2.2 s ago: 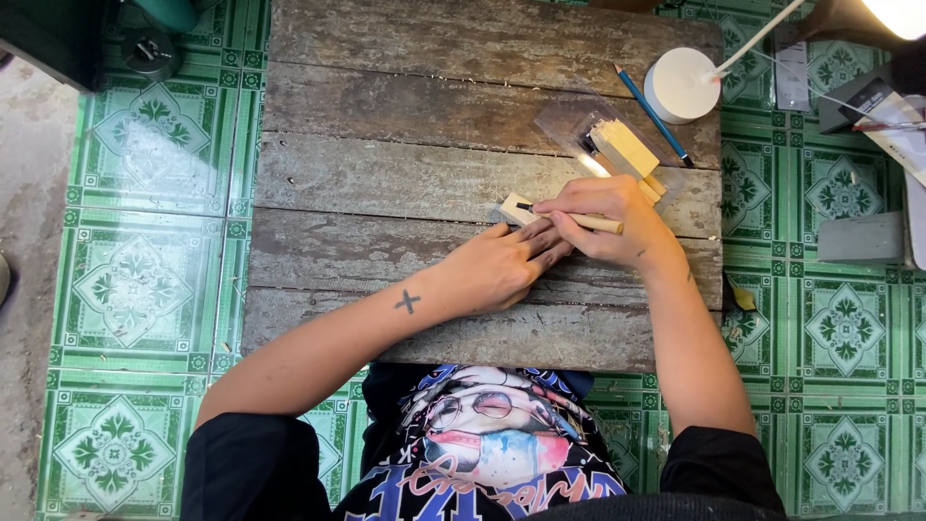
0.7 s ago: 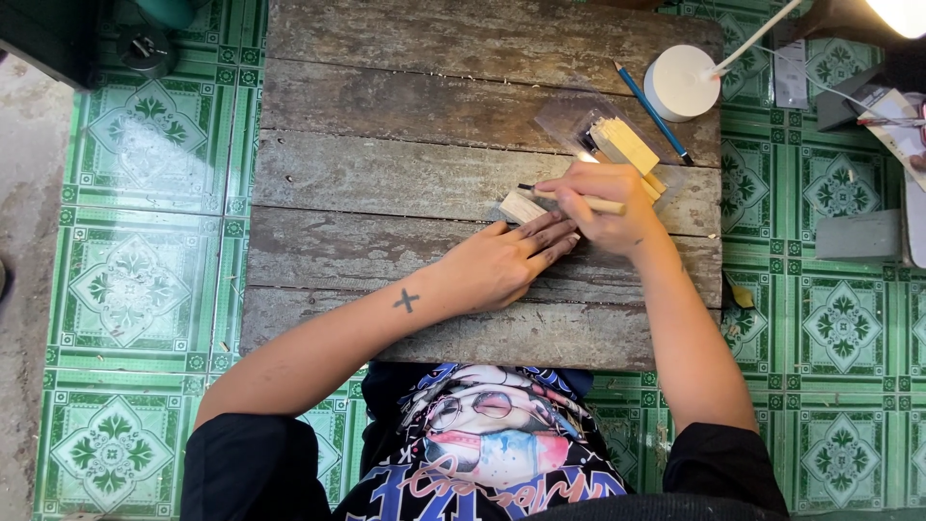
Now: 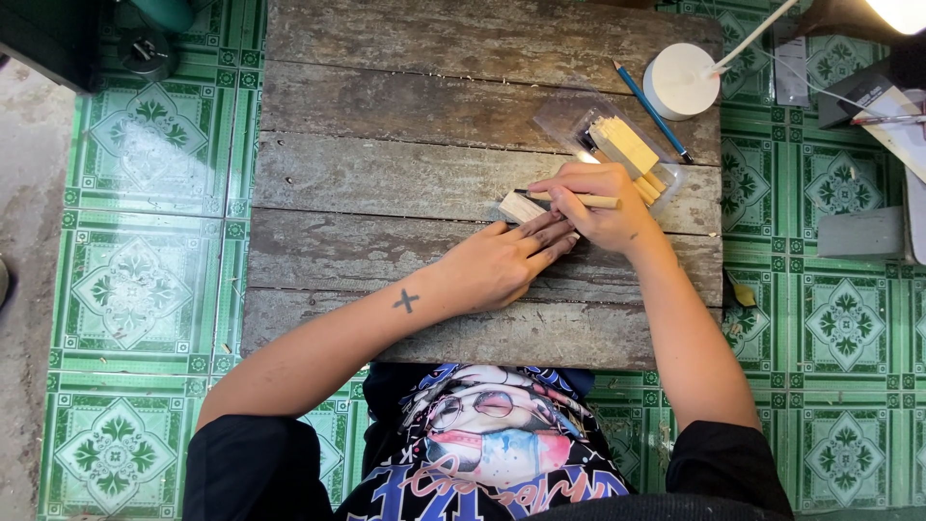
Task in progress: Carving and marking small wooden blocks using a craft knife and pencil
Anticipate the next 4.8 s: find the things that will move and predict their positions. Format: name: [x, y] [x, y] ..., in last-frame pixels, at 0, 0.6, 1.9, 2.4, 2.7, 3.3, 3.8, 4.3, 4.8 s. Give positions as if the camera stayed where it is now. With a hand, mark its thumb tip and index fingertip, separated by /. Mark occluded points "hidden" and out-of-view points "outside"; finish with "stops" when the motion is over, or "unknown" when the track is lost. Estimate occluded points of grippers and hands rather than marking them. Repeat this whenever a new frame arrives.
small pale wooden block: [524, 210] [523, 204] [492, 179] [497, 181] [495, 183] [501, 176] [502, 182] [500, 184] [512, 187]
wooden-handled carving knife: [573, 198] [598, 185] [588, 181] [538, 171] [524, 174] [536, 179] [550, 185] [538, 184] [542, 175]
left hand: [526, 276]/[569, 242] [531, 261]/[528, 246] [489, 198]/[498, 165] [487, 204]/[487, 175] [485, 204]/[484, 178] [488, 202]/[485, 178] [511, 204]/[515, 171] [507, 208]/[512, 178] [511, 210]/[509, 178]
right hand: [551, 185]/[533, 190] [576, 168]/[570, 184] [597, 162]/[582, 205] [550, 103]/[551, 155] [533, 102]/[534, 153] [560, 131]/[564, 164] [588, 150]/[589, 184] [555, 145]/[561, 179] [560, 105]/[570, 156]

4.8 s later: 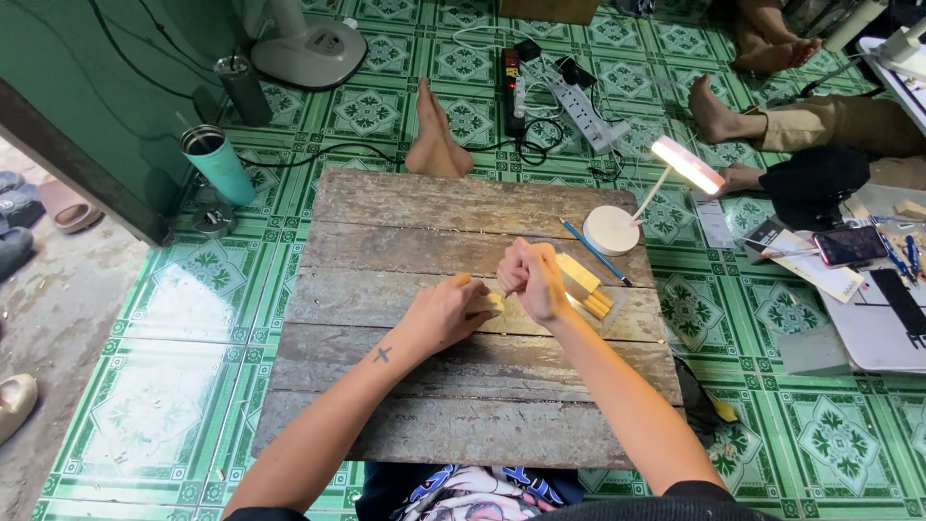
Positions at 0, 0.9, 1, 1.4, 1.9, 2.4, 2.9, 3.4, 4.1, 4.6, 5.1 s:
small pale wooden block: [489, 302] [487, 303] [489, 302] [486, 306] [475, 305] [473, 304] [475, 303] [475, 301] [467, 296] [487, 347] [491, 342]
wooden-handled carving knife: [509, 291] [513, 295] [513, 295] [515, 297] [517, 295] [510, 281] [508, 281] [514, 287] [523, 291] [556, 348] [531, 344]
left hand: [490, 319]/[487, 296] [484, 320]/[484, 297] [486, 320]/[486, 297] [485, 325]/[481, 299] [479, 324]/[476, 293] [461, 323]/[464, 301] [461, 325]/[462, 302] [464, 321]/[465, 299] [461, 310]/[463, 290] [497, 385]/[486, 335] [506, 390]/[512, 368]
right hand: [517, 244]/[528, 277] [516, 259]/[520, 295] [514, 263]/[519, 297] [509, 277]/[505, 303] [506, 288]/[513, 300] [495, 284]/[509, 290] [496, 284]/[500, 282] [503, 292]/[500, 289] [513, 295]/[516, 290] [566, 363]/[550, 339] [542, 363]/[530, 335]

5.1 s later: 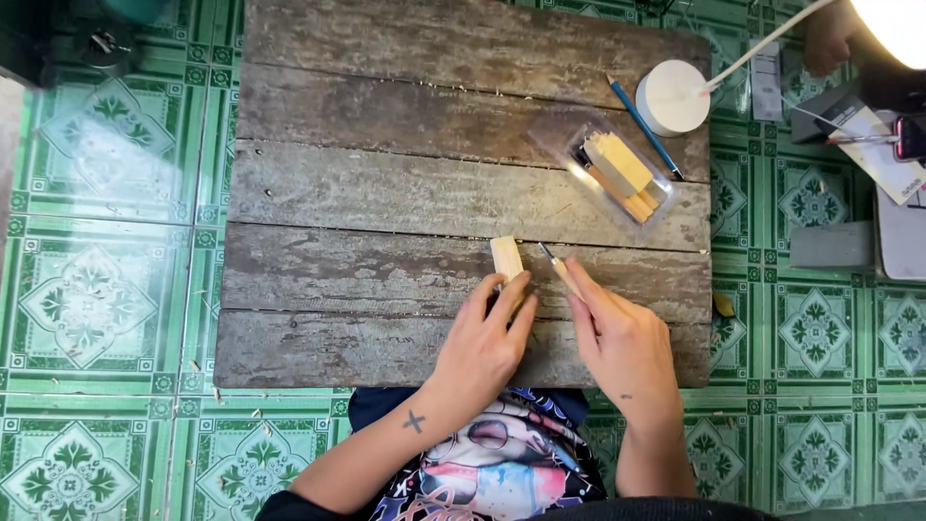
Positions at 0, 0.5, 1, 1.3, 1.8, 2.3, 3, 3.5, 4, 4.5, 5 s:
wooden-handled carving knife: [564, 274] [533, 278] [514, 259] [515, 256] [516, 259] [499, 233] [521, 259] [517, 246] [514, 254] [521, 257] [525, 258]
right hand: [576, 299]/[564, 262] [555, 305]/[534, 265] [531, 292]/[518, 259] [530, 290]/[518, 257] [529, 286]/[519, 254] [510, 265]/[503, 236] [534, 277]/[519, 255] [535, 267]/[523, 246] [522, 270]/[523, 278] [535, 266]/[531, 263] [541, 269]/[538, 262]

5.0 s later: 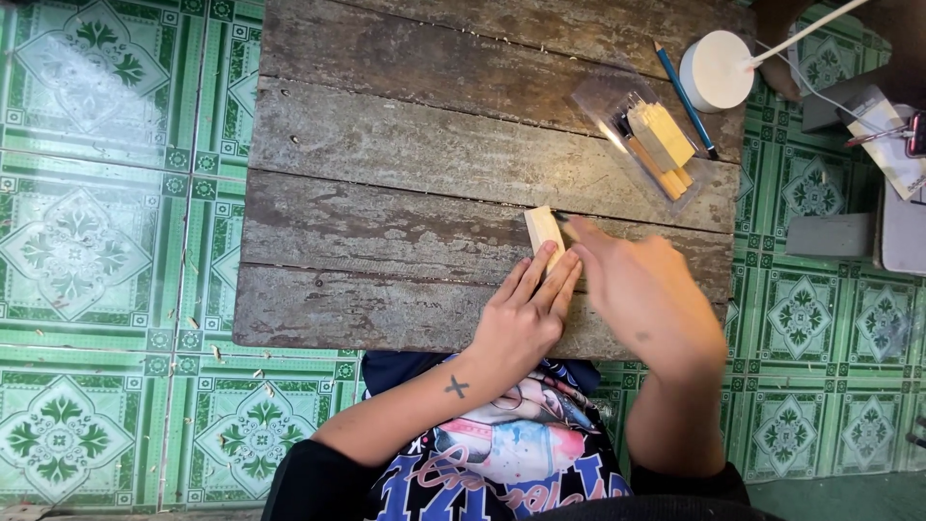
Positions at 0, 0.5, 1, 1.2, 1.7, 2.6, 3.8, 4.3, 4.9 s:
small pale wooden block: [546, 236] [542, 236] [545, 237] [543, 235] [545, 235] [551, 240] [573, 257] stops
wooden-handled carving knife: [569, 229] [546, 215] [573, 221] [570, 218] [564, 211] [648, 234] hidden hidden [606, 260]
right hand: [588, 241]/[580, 234] [563, 237]/[549, 242] [594, 239]/[575, 226] [551, 231]/[557, 243] [586, 231]/[577, 243] [640, 210]/[626, 204] [674, 247]/[649, 282] [678, 285]/[631, 318] [668, 319]/[624, 331]

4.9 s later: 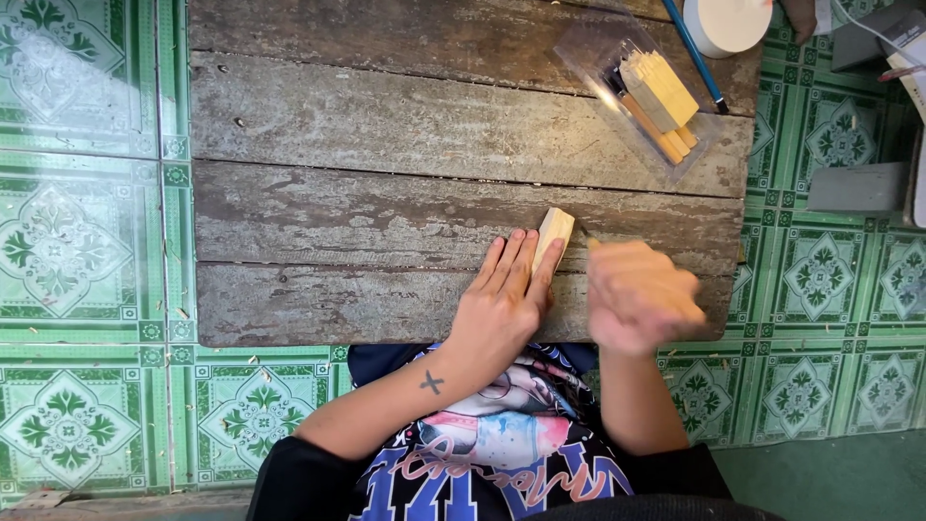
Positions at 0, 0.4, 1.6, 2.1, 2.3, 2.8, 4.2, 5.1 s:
wooden-handled carving knife: [592, 242] hidden hidden [598, 236] hidden hidden hidden [573, 223]
right hand: [657, 310]/[614, 318] [679, 294]/[627, 308] [673, 258]/[621, 277] [719, 279]/[653, 305] [700, 265]/[638, 288] [597, 234]/[598, 260] [702, 272]/[638, 292] [672, 274]/[616, 285]

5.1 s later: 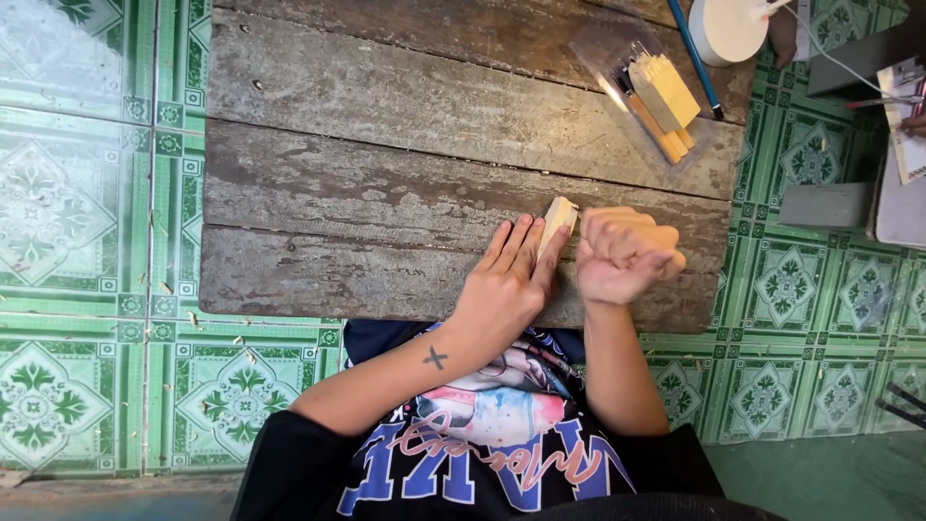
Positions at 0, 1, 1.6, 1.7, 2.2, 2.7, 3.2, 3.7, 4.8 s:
wooden-handled carving knife: [582, 211] hidden [619, 230] [583, 212] [623, 234] hidden hidden hidden hidden
right hand: [675, 260]/[619, 273] [675, 231]/[644, 256] [719, 277]/[665, 298] [666, 242]/[620, 265] [733, 287]/[670, 311] [714, 257]/[663, 275] [731, 244]/[667, 271] [668, 202]/[627, 245] [636, 231]/[601, 263]

